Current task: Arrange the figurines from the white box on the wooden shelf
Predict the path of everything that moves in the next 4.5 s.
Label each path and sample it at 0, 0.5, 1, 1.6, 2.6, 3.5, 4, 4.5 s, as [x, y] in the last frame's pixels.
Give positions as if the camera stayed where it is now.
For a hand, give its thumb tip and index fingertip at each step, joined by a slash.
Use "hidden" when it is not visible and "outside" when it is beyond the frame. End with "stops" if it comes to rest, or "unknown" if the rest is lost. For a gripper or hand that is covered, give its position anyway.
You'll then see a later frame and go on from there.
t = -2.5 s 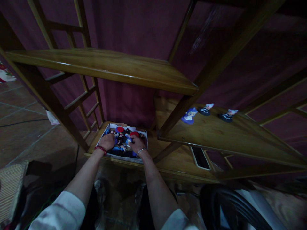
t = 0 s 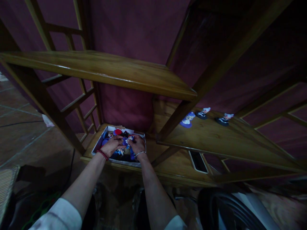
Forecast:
purple and white figurine on a round base: [128, 140] [128, 140] [128, 140] [128, 140] [130, 154] outside hidden hidden
left hand: [123, 141]/[123, 138] [123, 141]/[123, 138] [124, 141]/[123, 138] [124, 141]/[123, 139] [124, 157]/[122, 153] outside unknown
right hand: [128, 140]/[131, 137] [129, 140]/[130, 137] [128, 140]/[130, 136] [128, 140]/[130, 137] [131, 156]/[133, 148] outside/[135, 203] unknown

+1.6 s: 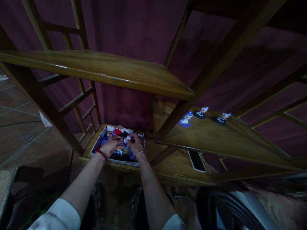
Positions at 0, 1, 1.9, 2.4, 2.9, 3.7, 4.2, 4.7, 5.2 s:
purple and white figurine on a round base: [127, 139] [129, 154] outside hidden hidden hidden [219, 223] [208, 205] [203, 196]
left hand: [123, 141]/[122, 138] [123, 156]/[120, 153] outside unknown
right hand: [127, 140]/[129, 136] [130, 155]/[132, 147] outside/[132, 202] unknown

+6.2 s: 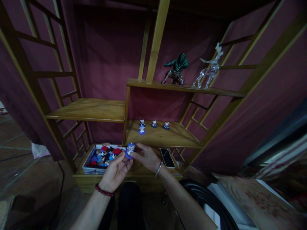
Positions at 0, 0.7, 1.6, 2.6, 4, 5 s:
purple and white figurine on a round base: [130, 151] [140, 153] [149, 149] [159, 138] [154, 128] [153, 129]
left hand: [125, 154]/[126, 152] [136, 158]/[135, 157] [147, 154]/[146, 154] [157, 147]/[159, 142] [159, 144]/[158, 138] [159, 144]/[156, 134]
right hand: [131, 154]/[129, 151] [140, 155]/[141, 155] [150, 152]/[148, 151] [159, 140]/[159, 138] [153, 131]/[153, 127] [153, 131]/[153, 129]

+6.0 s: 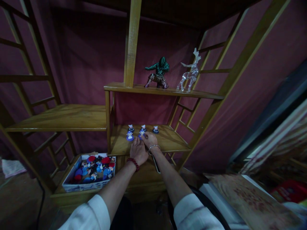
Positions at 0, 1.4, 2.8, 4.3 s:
left hand: [146, 148]/[142, 139] [141, 157]/[146, 151] [99, 185]/[104, 180] [84, 177]/[86, 176]
right hand: [142, 135]/[143, 136] [148, 141]/[147, 138] [105, 174]/[100, 175] [92, 173]/[93, 176]

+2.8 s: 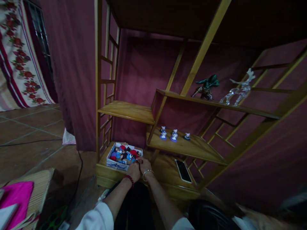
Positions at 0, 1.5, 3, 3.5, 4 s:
left hand: [138, 167]/[141, 165] [120, 159]/[121, 159] [122, 149]/[124, 148] [122, 151]/[123, 154] [125, 156]/[125, 155]
right hand: [142, 161]/[137, 161] [127, 159]/[126, 162] [129, 158]/[128, 161] [130, 157]/[128, 156] [128, 158]/[128, 152]

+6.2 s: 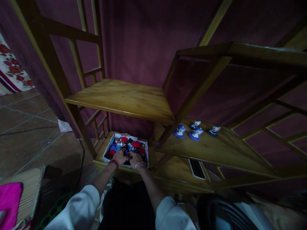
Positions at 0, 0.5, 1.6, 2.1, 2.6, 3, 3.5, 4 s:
round purple figurine base: [126, 153] [123, 153] [118, 153] [117, 151] [118, 153] stops
left hand: [127, 155]/[127, 151] [123, 155]/[123, 149] [119, 155]/[118, 151] [117, 152]/[115, 148] [119, 155]/[118, 150] [121, 155]/[119, 153] stops
right hand: [130, 158]/[126, 155] [128, 156]/[126, 155] [123, 156]/[121, 153] unknown

